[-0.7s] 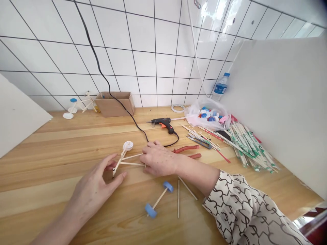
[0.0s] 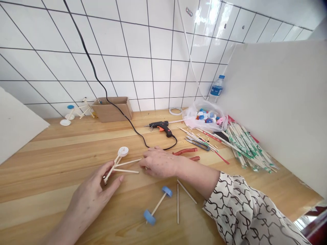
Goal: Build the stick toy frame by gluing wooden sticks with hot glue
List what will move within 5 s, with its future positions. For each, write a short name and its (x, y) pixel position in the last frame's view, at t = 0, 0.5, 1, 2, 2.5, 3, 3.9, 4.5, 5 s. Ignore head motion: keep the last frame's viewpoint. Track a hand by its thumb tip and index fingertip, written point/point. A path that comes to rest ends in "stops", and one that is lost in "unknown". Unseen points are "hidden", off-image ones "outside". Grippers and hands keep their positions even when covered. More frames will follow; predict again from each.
short wooden stick: hidden (144, 165) (146, 164) (166, 161) stops
left hand: (121, 174)/(117, 165) (118, 172)/(116, 167) (119, 172)/(116, 166) (116, 177)/(105, 159) (132, 186)/(130, 168) (152, 199)/(153, 181) (150, 201)/(150, 183) stops
right hand: (146, 170)/(145, 171) (152, 167)/(153, 171) (150, 165)/(151, 164) (183, 146)/(184, 145) (206, 142)/(207, 142) (205, 142)/(206, 139) (206, 142)/(206, 145) (197, 140)/(196, 141) (197, 138)/(195, 139)

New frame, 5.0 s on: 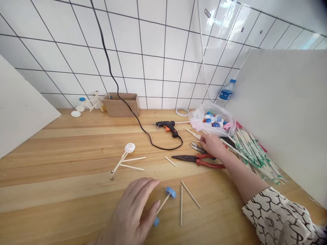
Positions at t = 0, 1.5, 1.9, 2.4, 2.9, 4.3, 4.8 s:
left hand: (154, 200)/(159, 183) (151, 205)/(160, 190) (152, 204)/(159, 190) (152, 203)/(159, 189) (152, 203)/(159, 187) (148, 196)/(154, 182) (148, 197)/(154, 183)
right hand: (203, 142)/(201, 142) (174, 159)/(175, 165) (174, 158)/(178, 167) (173, 161)/(174, 165) (175, 156)/(177, 164) (177, 165)/(177, 165) (178, 162)/(178, 163)

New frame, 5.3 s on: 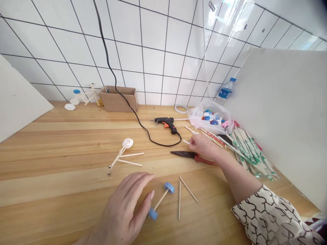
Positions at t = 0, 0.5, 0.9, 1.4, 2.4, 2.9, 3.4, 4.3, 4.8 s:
longer wooden stick: hidden hidden hidden hidden hidden (173, 149) (150, 181) (144, 167) (144, 168)
left hand: (149, 193)/(155, 178) (150, 192)/(155, 177) (150, 193)/(154, 178) (151, 193)/(155, 178) (150, 192)/(156, 179) (148, 190)/(153, 178) (143, 183)/(145, 190) (139, 181)/(138, 189) (137, 183)/(138, 191)
right hand: (193, 146)/(194, 150) (196, 143)/(196, 147) (208, 139)/(207, 141) (209, 139)/(207, 142) (210, 138)/(212, 141) (184, 148)/(185, 152) (159, 178)/(159, 180) (150, 169)/(145, 171) (148, 172)/(142, 175)

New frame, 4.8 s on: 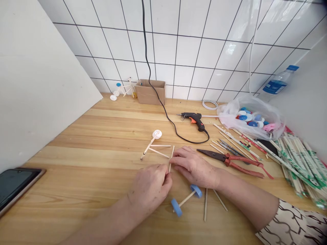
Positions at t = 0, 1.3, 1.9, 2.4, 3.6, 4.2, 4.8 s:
longer wooden stick: (171, 161) (170, 159) (170, 159) (171, 158) (174, 158) (178, 168) (183, 158)
left hand: (165, 174)/(165, 181) (166, 173)/(165, 179) (166, 172)/(164, 179) (169, 170)/(166, 174) (167, 165)/(167, 166) (181, 166)/(177, 172) (181, 166)/(177, 173)
right hand: (175, 166)/(170, 168) (177, 166)/(170, 168) (178, 162)/(168, 163) (180, 161)/(174, 164) (182, 161)/(176, 163) (186, 155)/(185, 155) (207, 153)/(204, 152)

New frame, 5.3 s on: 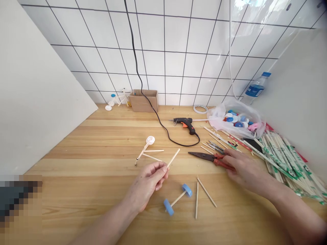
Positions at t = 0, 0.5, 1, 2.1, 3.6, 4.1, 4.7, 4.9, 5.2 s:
longer wooden stick: (172, 160) (172, 158) (172, 152) (192, 160) (193, 161) (194, 162) (194, 163) (196, 165) (197, 165)
red-handled pliers: (216, 159) (222, 152) (216, 164) (200, 176) (200, 178) (200, 180) (200, 180) (201, 181) (202, 182)
left hand: (171, 167)/(168, 173) (169, 166)/(168, 172) (171, 161)/(168, 167) (187, 168)/(184, 174) (187, 169)/(184, 177) (187, 169)/(184, 179) (185, 170)/(183, 180) (186, 171)/(184, 183) (187, 173)/(187, 183)
right hand: (230, 168)/(223, 167) (224, 162)/(227, 166) (222, 183)/(213, 176) (210, 199)/(196, 180) (210, 195)/(200, 194) (211, 199)/(198, 191) (207, 195)/(202, 182) (205, 195)/(199, 179) (210, 197)/(200, 186)

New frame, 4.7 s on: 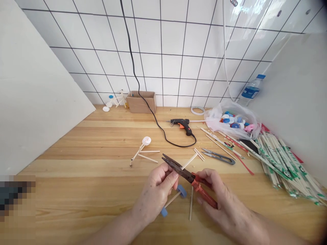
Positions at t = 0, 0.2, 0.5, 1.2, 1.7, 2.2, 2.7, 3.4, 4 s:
longer wooden stick: (188, 163) (190, 165) (190, 165) (187, 162) (187, 157) (188, 162) (189, 164) (191, 164) (179, 173)
red-handled pliers: (193, 180) (195, 181) (196, 182) (194, 178) (193, 173) (194, 178) (196, 178) (197, 176) (200, 179)
left hand: (179, 169)/(177, 180) (180, 171)/(178, 184) (181, 173)/(181, 183) (180, 171)/(181, 178) (183, 167)/(182, 171) (184, 170)/(182, 176) (187, 171)/(185, 175) (189, 170)/(184, 173) (183, 172)/(179, 174)
right hand: (201, 195)/(196, 182) (199, 195)/(194, 179) (205, 197)/(194, 187) (210, 198)/(201, 192) (208, 194)/(203, 188) (213, 205)/(206, 193) (220, 212)/(209, 200) (219, 207)/(211, 197) (216, 205)/(204, 200)

